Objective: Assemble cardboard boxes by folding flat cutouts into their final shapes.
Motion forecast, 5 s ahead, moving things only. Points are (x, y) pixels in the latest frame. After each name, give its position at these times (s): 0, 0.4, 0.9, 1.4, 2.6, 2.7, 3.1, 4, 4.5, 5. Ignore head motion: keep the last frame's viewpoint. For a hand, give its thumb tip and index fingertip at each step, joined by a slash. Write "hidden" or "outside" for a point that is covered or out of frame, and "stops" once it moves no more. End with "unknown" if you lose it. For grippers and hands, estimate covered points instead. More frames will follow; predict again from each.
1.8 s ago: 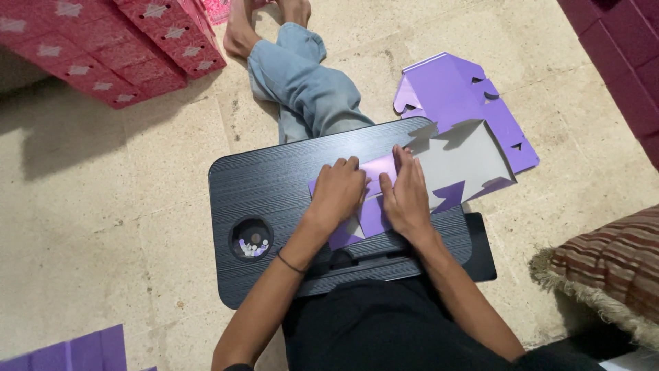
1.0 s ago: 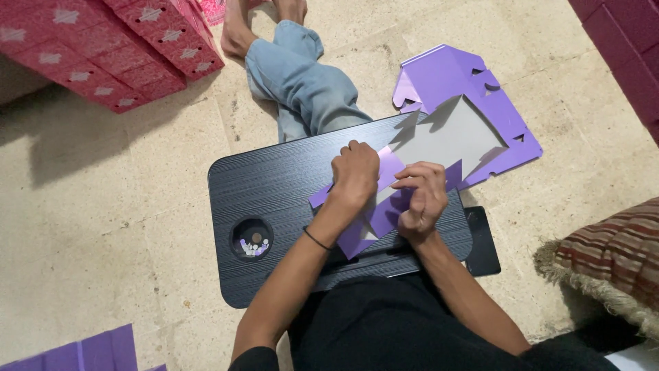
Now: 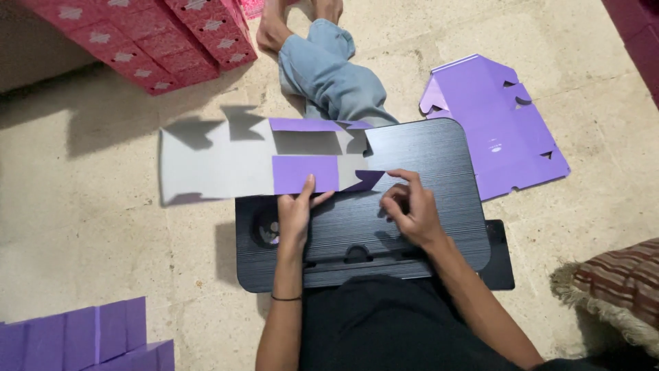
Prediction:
purple cardboard box: (273, 160) (302, 175) (299, 161) (298, 178) (305, 176) (304, 177) (297, 177) (308, 171) (318, 160) (314, 170)
left hand: (311, 178)/(304, 176) (331, 188)/(321, 180) (331, 186)/(324, 178) (356, 187)/(334, 208) (323, 197)/(328, 205) (323, 197)/(326, 209) (326, 200)/(326, 210) (332, 208)/(322, 184) (302, 200)/(288, 183) (314, 204)/(296, 187)
right hand: (386, 199)/(391, 177) (384, 179)/(403, 158) (387, 179)/(379, 181) (380, 183)/(379, 186) (382, 183)/(382, 176) (380, 185)/(382, 180) (370, 191)/(368, 193) (381, 182)/(390, 190) (387, 182)/(399, 195) (384, 190)/(396, 202)

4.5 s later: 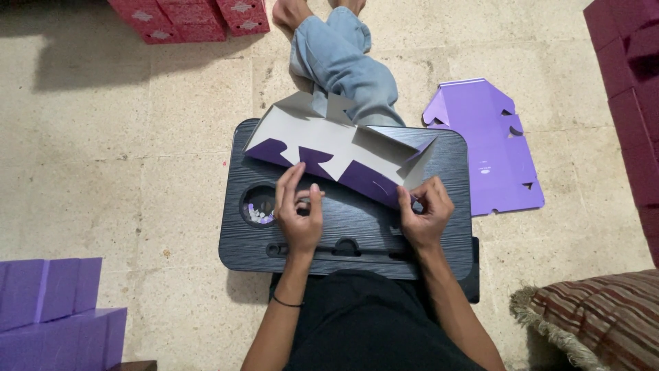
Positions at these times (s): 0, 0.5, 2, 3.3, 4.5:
purple cardboard box: (338, 150) (332, 160) (325, 158) (324, 160) (381, 171)
left hand: (316, 187)/(304, 167) (325, 194)/(311, 174) (341, 205)/(329, 187) (344, 206)/(331, 191) (354, 214)/(346, 199)
right hand: (401, 186)/(409, 200) (397, 192)/(406, 207) (379, 206)/(381, 211) (378, 211)/(380, 214) (421, 197)/(411, 181)

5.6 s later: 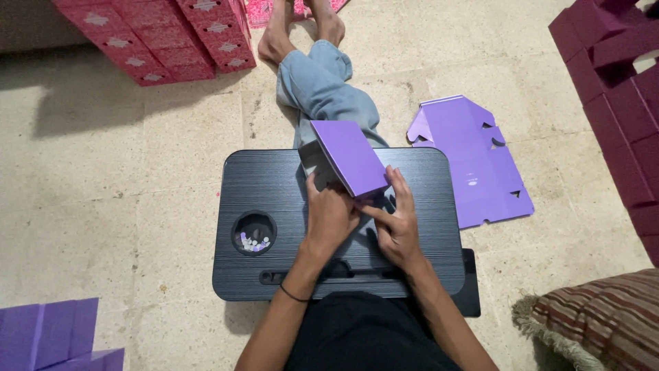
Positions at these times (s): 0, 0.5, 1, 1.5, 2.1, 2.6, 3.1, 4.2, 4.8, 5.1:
purple cardboard box: (346, 165) (347, 172) (373, 163) (361, 164) (352, 173) (350, 171) (348, 176) (340, 179) (341, 184) (341, 187)
left hand: (359, 206)/(351, 202) (356, 215)/(350, 207) (361, 215)/(355, 210) (347, 210)/(355, 204) (347, 216)/(348, 213) (340, 210)/(342, 196) (314, 206)/(316, 206) (334, 226)/(323, 218) (349, 231)/(349, 227) (323, 228)/(326, 220)
right hand: (376, 209)/(357, 208) (367, 219)/(344, 215) (375, 207)/(389, 173) (368, 209)/(373, 204) (371, 208)/(367, 211) (369, 209)/(370, 208) (377, 207)/(378, 209) (367, 217)/(370, 218) (365, 220)/(367, 220) (371, 218)/(371, 215)

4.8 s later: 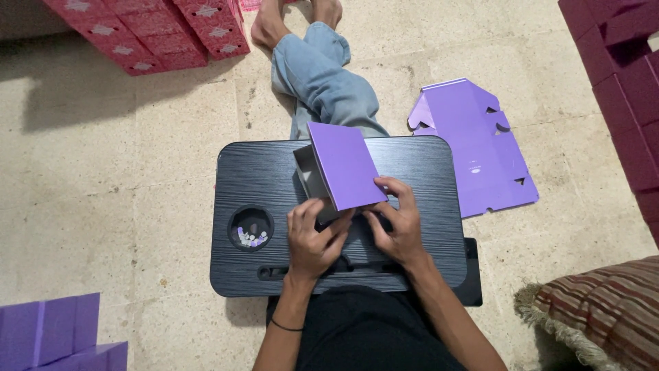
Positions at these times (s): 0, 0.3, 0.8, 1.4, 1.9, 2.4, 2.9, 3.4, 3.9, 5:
purple cardboard box: (340, 173) (340, 176) (339, 179) (353, 174) (362, 207) (356, 200) (356, 201) (355, 203) (358, 206) (350, 216)
left hand: (349, 221)/(349, 217) (322, 218)/(325, 211) (300, 200)/(277, 175) (314, 203)/(304, 202) (324, 217)/(304, 186) (317, 199)/(307, 166) (317, 208)/(310, 175) (314, 208)/(310, 177) (315, 216)/(314, 187) (322, 247)/(305, 190)
right hand: (365, 209)/(367, 210) (371, 207)/(371, 204) (373, 209)/(374, 204) (370, 204)/(402, 182) (387, 204)/(406, 181) (404, 178)/(401, 160) (406, 178)/(398, 161) (403, 179)/(398, 160) (398, 191)/(397, 169) (386, 239)/(398, 186)

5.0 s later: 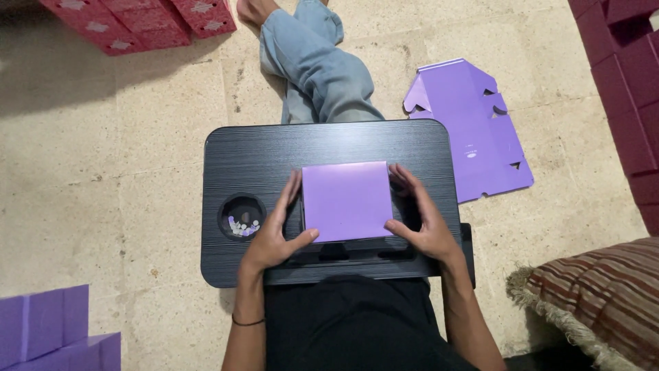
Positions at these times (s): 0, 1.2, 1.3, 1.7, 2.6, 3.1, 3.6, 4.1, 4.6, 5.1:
purple cardboard box: (347, 202) (355, 249) (356, 250) (352, 251) (362, 255) (364, 261) (369, 262) (373, 268) stops
left hand: (319, 234)/(299, 175) (323, 265)/(327, 245) (325, 271)/(328, 245) (327, 280)/(308, 254) (348, 272)/(348, 259) (338, 276)/(330, 247) (337, 290)/(335, 251) (341, 286)/(343, 261) (346, 285)/(348, 260) (345, 291)/(341, 238)
right hand: (384, 225)/(397, 170) (392, 251)/(385, 231) (388, 256)/(379, 237) (378, 267)/(372, 255) (368, 268)/(368, 259) (381, 249)/(374, 245) (387, 244)/(384, 241) (390, 245)/(387, 239) stops

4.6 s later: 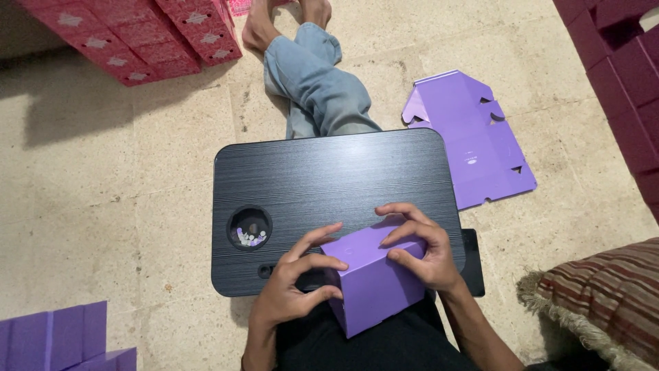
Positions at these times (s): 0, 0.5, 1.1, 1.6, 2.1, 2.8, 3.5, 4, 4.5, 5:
purple cardboard box: (375, 275) (375, 277) (375, 277) (375, 278) (375, 277) (369, 222) (324, 283) (343, 283) (342, 235) (352, 223)
left hand: (345, 293)/(346, 268) (344, 299)/(339, 247) (345, 308)/(340, 243) (346, 311)/(340, 237) (345, 315)/(337, 231) (358, 282)/(304, 204) (287, 296)/(297, 256) (327, 251)/(292, 191) (300, 264)/(307, 221) (329, 265)/(307, 208)
right hand: (388, 251)/(385, 244) (386, 253)/(383, 244) (385, 254)/(385, 244) (385, 255)/(384, 243) (386, 251)/(387, 240) (421, 208)/(425, 201) (397, 263)/(352, 244) (377, 313)/(344, 253) (349, 299)/(375, 207) (367, 232)/(383, 200)

